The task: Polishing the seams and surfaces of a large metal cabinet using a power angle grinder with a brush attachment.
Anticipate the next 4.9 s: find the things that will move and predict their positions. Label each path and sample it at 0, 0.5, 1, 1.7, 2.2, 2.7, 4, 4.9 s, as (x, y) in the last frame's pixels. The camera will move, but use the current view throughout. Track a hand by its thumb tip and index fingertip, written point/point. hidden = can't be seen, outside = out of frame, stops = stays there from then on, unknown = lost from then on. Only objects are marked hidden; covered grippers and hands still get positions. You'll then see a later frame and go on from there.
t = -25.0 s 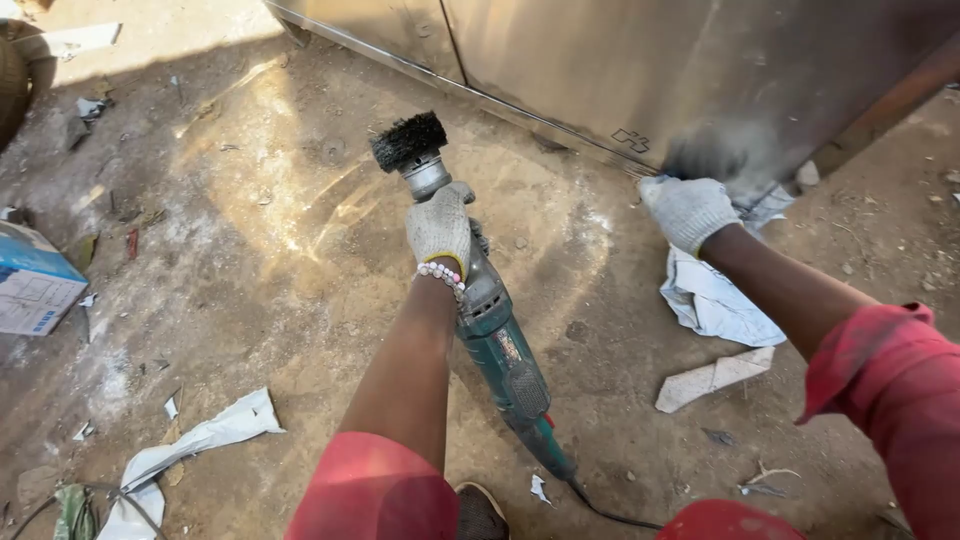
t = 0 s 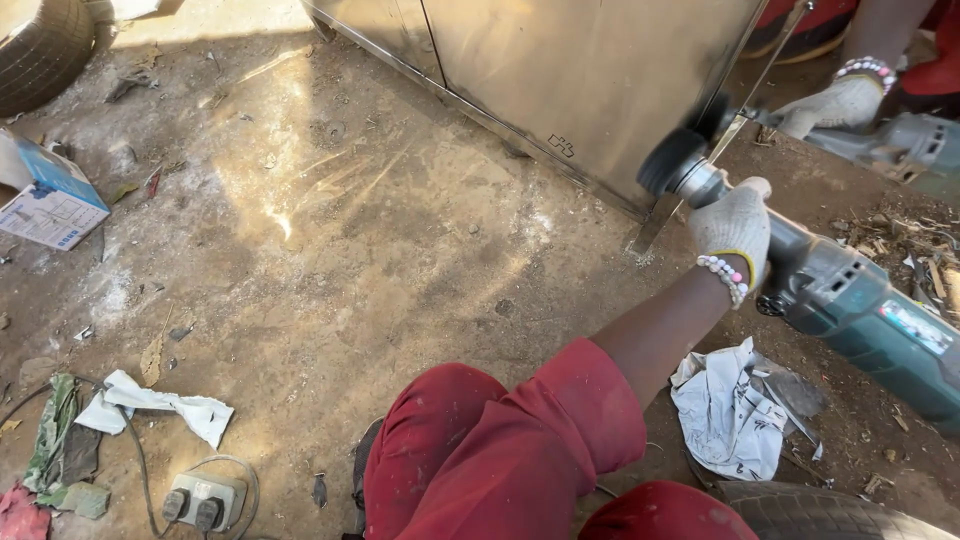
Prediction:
teal angle grinder with brush attachment: (847, 297) (862, 316) (806, 345) (767, 341) (760, 347) (796, 367) (750, 343) (787, 370)
left hand: (774, 188)/(741, 197) (789, 194)/(743, 215) (717, 248)/(698, 260) (691, 257)/(672, 271) (686, 237)/(666, 250) (719, 254)/(694, 265) (688, 253)/(667, 273) (712, 270)/(689, 287)

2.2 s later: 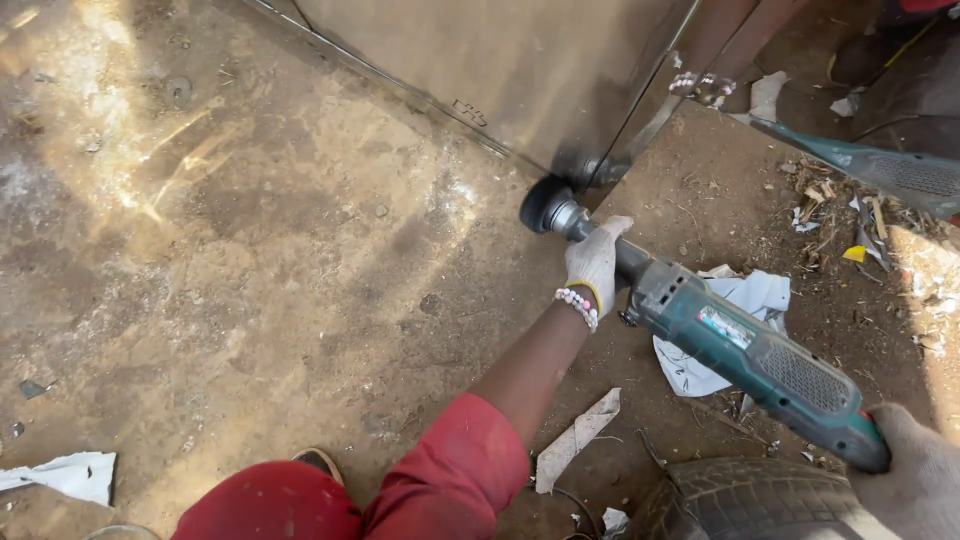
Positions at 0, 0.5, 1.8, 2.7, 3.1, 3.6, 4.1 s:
teal angle grinder with brush attachment: (713, 333) (750, 349) (704, 339) (741, 352) (794, 350) (696, 297) (606, 218)
left hand: (631, 219)/(608, 229) (669, 238)/(640, 245) (633, 236)/(611, 253) (661, 254)/(635, 267) (705, 237)/(667, 253) (599, 207)/(587, 220) (531, 158)/(540, 177)
right hand: (858, 463)/(860, 423) (906, 493)/(905, 455) (838, 484)/(866, 477) (896, 492)/(900, 448) (922, 494)/(924, 456) (888, 449)/(908, 418) (786, 346)/(819, 317)

